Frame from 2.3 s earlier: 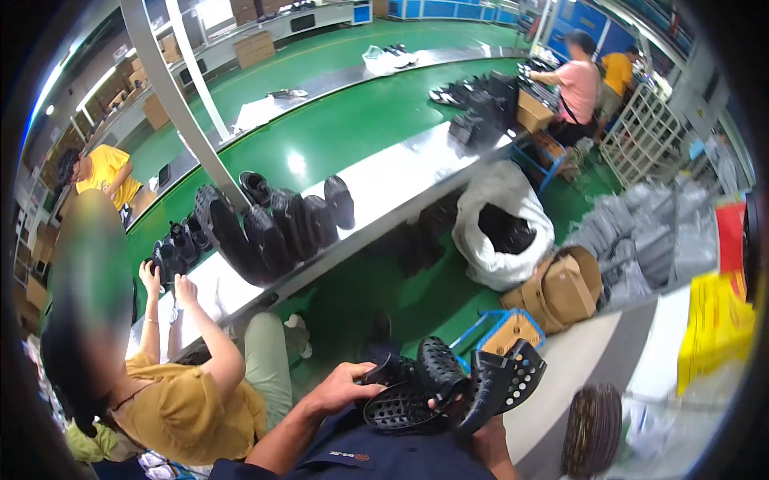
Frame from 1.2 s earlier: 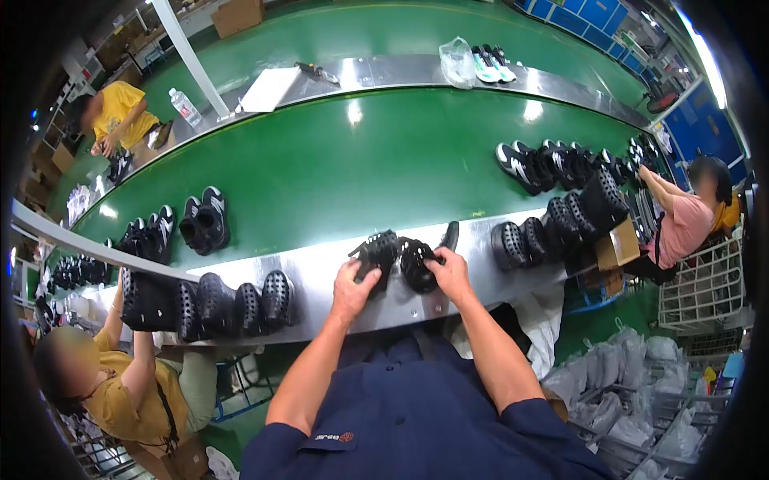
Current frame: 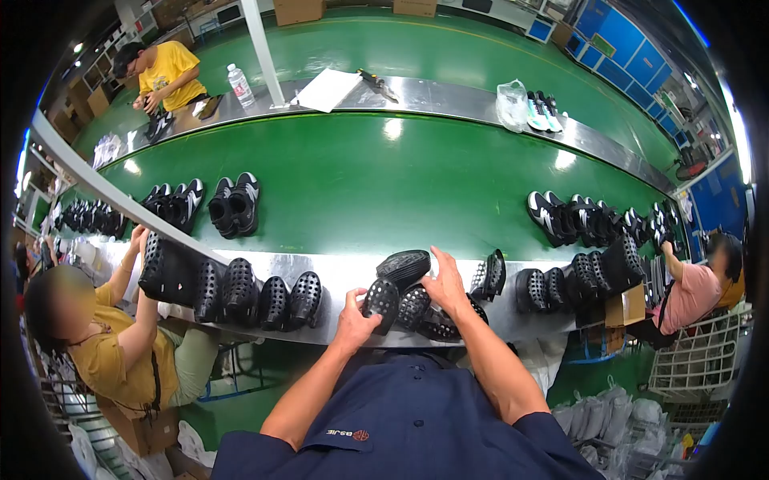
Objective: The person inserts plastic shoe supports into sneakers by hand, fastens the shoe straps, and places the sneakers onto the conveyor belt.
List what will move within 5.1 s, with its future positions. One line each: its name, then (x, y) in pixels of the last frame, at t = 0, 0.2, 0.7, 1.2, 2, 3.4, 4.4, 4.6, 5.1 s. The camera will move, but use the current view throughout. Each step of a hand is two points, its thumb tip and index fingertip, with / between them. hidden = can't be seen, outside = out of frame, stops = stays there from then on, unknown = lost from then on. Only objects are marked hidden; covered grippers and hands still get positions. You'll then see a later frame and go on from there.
black perforated plastic shoe support: (380, 305) (368, 312) (375, 321) (432, 306) (431, 302) (425, 304) (445, 279) (452, 267) (499, 288)
black perforated plastic shoe support: (404, 266) (402, 272) (403, 262) (503, 279) (491, 269) (533, 289) stops
left hand: (379, 319)/(363, 296) (367, 324)/(354, 302) (404, 274)/(396, 256) (434, 294)/(431, 282) (432, 313)/(432, 305) (419, 312)/(417, 296) (441, 297)/(440, 264) (450, 294)/(446, 253) (484, 322)/(496, 285)
right hand: (424, 277)/(434, 250) (417, 287)/(415, 257) (424, 288)/(444, 238) (505, 308)/(531, 287) (483, 282)/(506, 277) (537, 310)/(558, 297) (476, 287)/(483, 259) (454, 284)/(463, 268) (485, 309)/(520, 285)

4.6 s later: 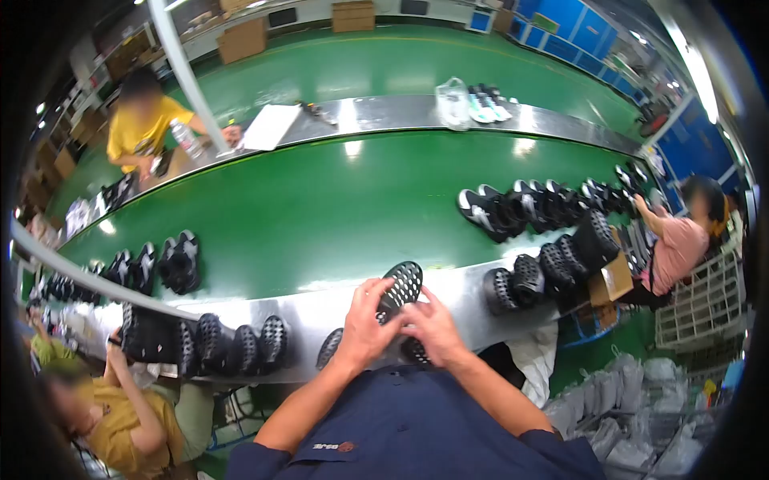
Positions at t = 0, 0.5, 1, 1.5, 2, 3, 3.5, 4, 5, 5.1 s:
black perforated plastic shoe support: (400, 290) (451, 303) (570, 350) (567, 354) (536, 279) (528, 286) stops
black perforated plastic shoe support: (416, 350) (416, 350) (416, 350) (416, 350) (416, 350) (419, 327) (403, 331) (399, 312) (402, 300) (399, 302)
black perforated plastic shoe support: (387, 331) (387, 331) (387, 331) (387, 331) (387, 331) (387, 331) hidden hidden (352, 308) (358, 303)
black perforated plastic shoe support: (330, 348) (330, 348) (330, 348) (330, 348) (330, 348) (354, 329) (351, 325) (358, 326) hidden hidden
left hand: (402, 318)/(388, 279) (443, 340)/(446, 302) (511, 302)/(504, 280) (539, 304)/(545, 292) (381, 302)/(380, 294) (353, 347)/(337, 325) (380, 331)/(376, 334) (363, 310)/(364, 311) (339, 306)/(336, 290) (346, 306)/(347, 288)
right hand: (405, 308)/(416, 288) (441, 327)/(477, 294) (563, 360)/(584, 350) (563, 367)/(579, 356) (532, 299)/(550, 278) (433, 310)/(426, 307) (409, 318)/(402, 314) (422, 289)/(412, 283) (431, 275)/(415, 275) (428, 277)/(408, 275)

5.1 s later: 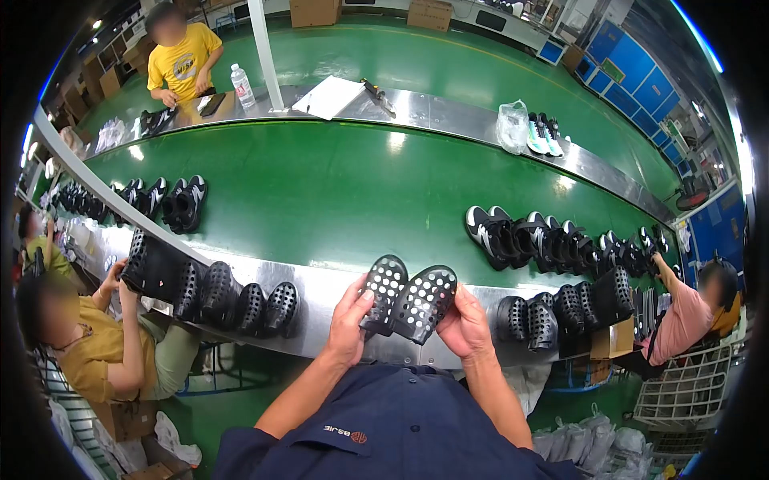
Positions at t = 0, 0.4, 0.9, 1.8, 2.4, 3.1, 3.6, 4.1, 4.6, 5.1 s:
black perforated plastic shoe support: (424, 304) (427, 309) (435, 325) (401, 349) (401, 349) (426, 307) (416, 317) (465, 315) (573, 342) (548, 345)
black perforated plastic shoe support: (382, 294) (385, 299) (333, 328) (402, 306) (249, 311) stops
black perforated plastic shoe support: hidden hidden (344, 312) (344, 312) (344, 312) (382, 312) (394, 320) (407, 327) (423, 328) hidden
left hand: (371, 294)/(375, 276) (374, 298)/(378, 285) (323, 332)/(318, 310) (399, 337)/(385, 301) (254, 334)/(227, 318) (372, 317)/(356, 291) (393, 322)/(399, 295) (396, 337)/(391, 301) (418, 339)/(431, 309) (533, 315)/(547, 297)
right hand: (458, 287)/(439, 280) (456, 291)/(440, 286) (456, 306)/(441, 304) (432, 293)/(420, 294) (403, 325)/(405, 320) (449, 317)/(442, 307) (445, 323)/(454, 299) (453, 339)/(475, 319) (557, 366)/(580, 351) (534, 366)/(555, 352)

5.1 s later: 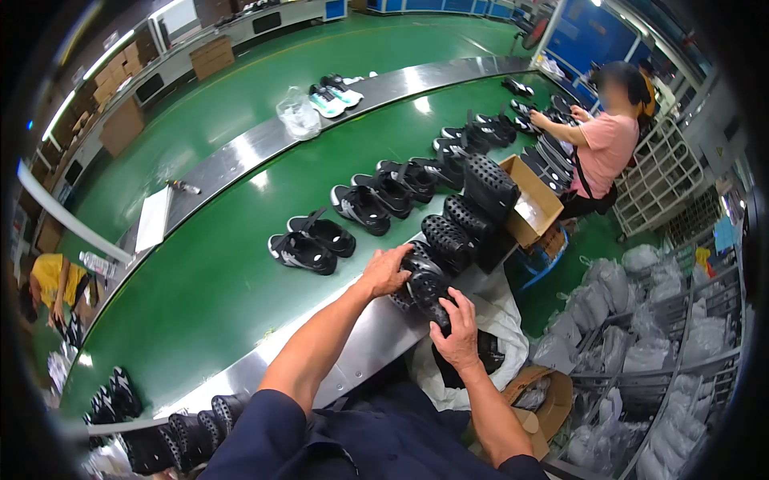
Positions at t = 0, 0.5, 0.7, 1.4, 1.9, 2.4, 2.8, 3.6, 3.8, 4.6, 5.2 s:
black perforated plastic shoe support: (433, 298) (431, 274) (429, 270) (424, 264) (424, 264) (424, 264) (424, 264) (424, 264) hidden hidden hidden
black perforated plastic shoe support: hidden hidden hidden (304, 371) (312, 354) (312, 354) (312, 354) (312, 354) (312, 354) (350, 328) (426, 266)
black perforated plastic shoe support: hidden hidden hidden hidden (332, 349) (362, 421) (353, 457) (432, 282) (413, 277) (403, 297) hidden
left hand: (407, 275)/(410, 246) (420, 244)/(426, 242) (411, 233)/(412, 224) (295, 388)/(282, 358) (343, 374)/(313, 352) (350, 399)/(355, 403) (342, 434)/(344, 440) (306, 431)/(295, 405) stops
right hand: (436, 325)/(443, 300) (436, 304)/(450, 275) (428, 297)/(445, 270) (431, 290)/(445, 265) (345, 354)/(358, 344) (374, 415)/(377, 393) (364, 471)/(368, 450) (444, 303)/(456, 282) (430, 291)/(438, 268) (365, 367)/(362, 349) (452, 301)/(450, 288)

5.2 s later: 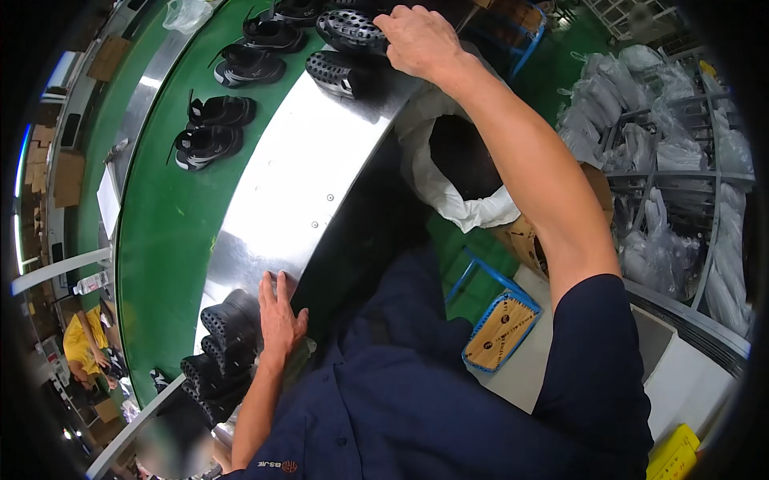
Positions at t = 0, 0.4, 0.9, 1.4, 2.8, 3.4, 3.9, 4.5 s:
black and white strap sneaker: (208, 145) (208, 145) (208, 145) (198, 155) (244, 208) (215, 210) (198, 226) (198, 226)
black and white strap sneaker: (221, 112) (221, 112) (221, 112) (213, 125) (279, 145) (298, 147) (286, 153) (286, 153)
black perforated plastic shoe support: (223, 323) (223, 323) (223, 323) (223, 323) (223, 323) (223, 323) (223, 323) (192, 331)
left hand: (302, 313)/(280, 273) (304, 312)/(280, 273) (243, 220)/(216, 199) (226, 121)/(220, 133) (282, 149)/(272, 128) (270, 192)/(239, 185) (227, 289)/(222, 286) (193, 368)/(179, 380)
right hand: (395, 43)/(386, 32) (371, 41)/(360, 30) (390, 209)/(391, 198) (450, 151)/(450, 148) (295, 171)/(295, 153) (315, 148)/(322, 138) (293, 170)/(307, 146) (202, 279)/(214, 252)

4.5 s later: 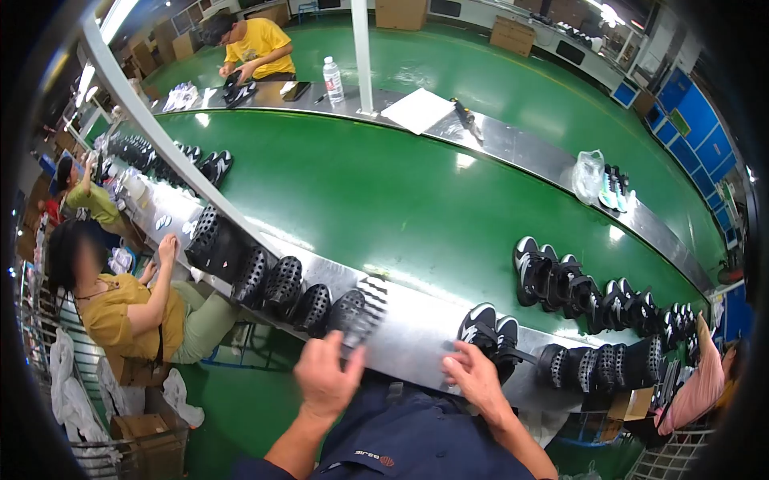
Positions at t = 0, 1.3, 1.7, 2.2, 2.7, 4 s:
black and white strap sneaker: (476, 335) (473, 330) (469, 335) (465, 333) (462, 333) (448, 351)
left hand: (358, 351)/(339, 335) (466, 341)/(469, 337) (463, 349)/(469, 329) (451, 349)/(455, 328) (437, 343)/(455, 332) (415, 362)/(416, 338)
right hand: (446, 360)/(453, 347) (467, 362)/(478, 360) (474, 360)/(491, 357) (469, 350)/(484, 342) (463, 351)/(465, 336) (462, 355)/(462, 358)

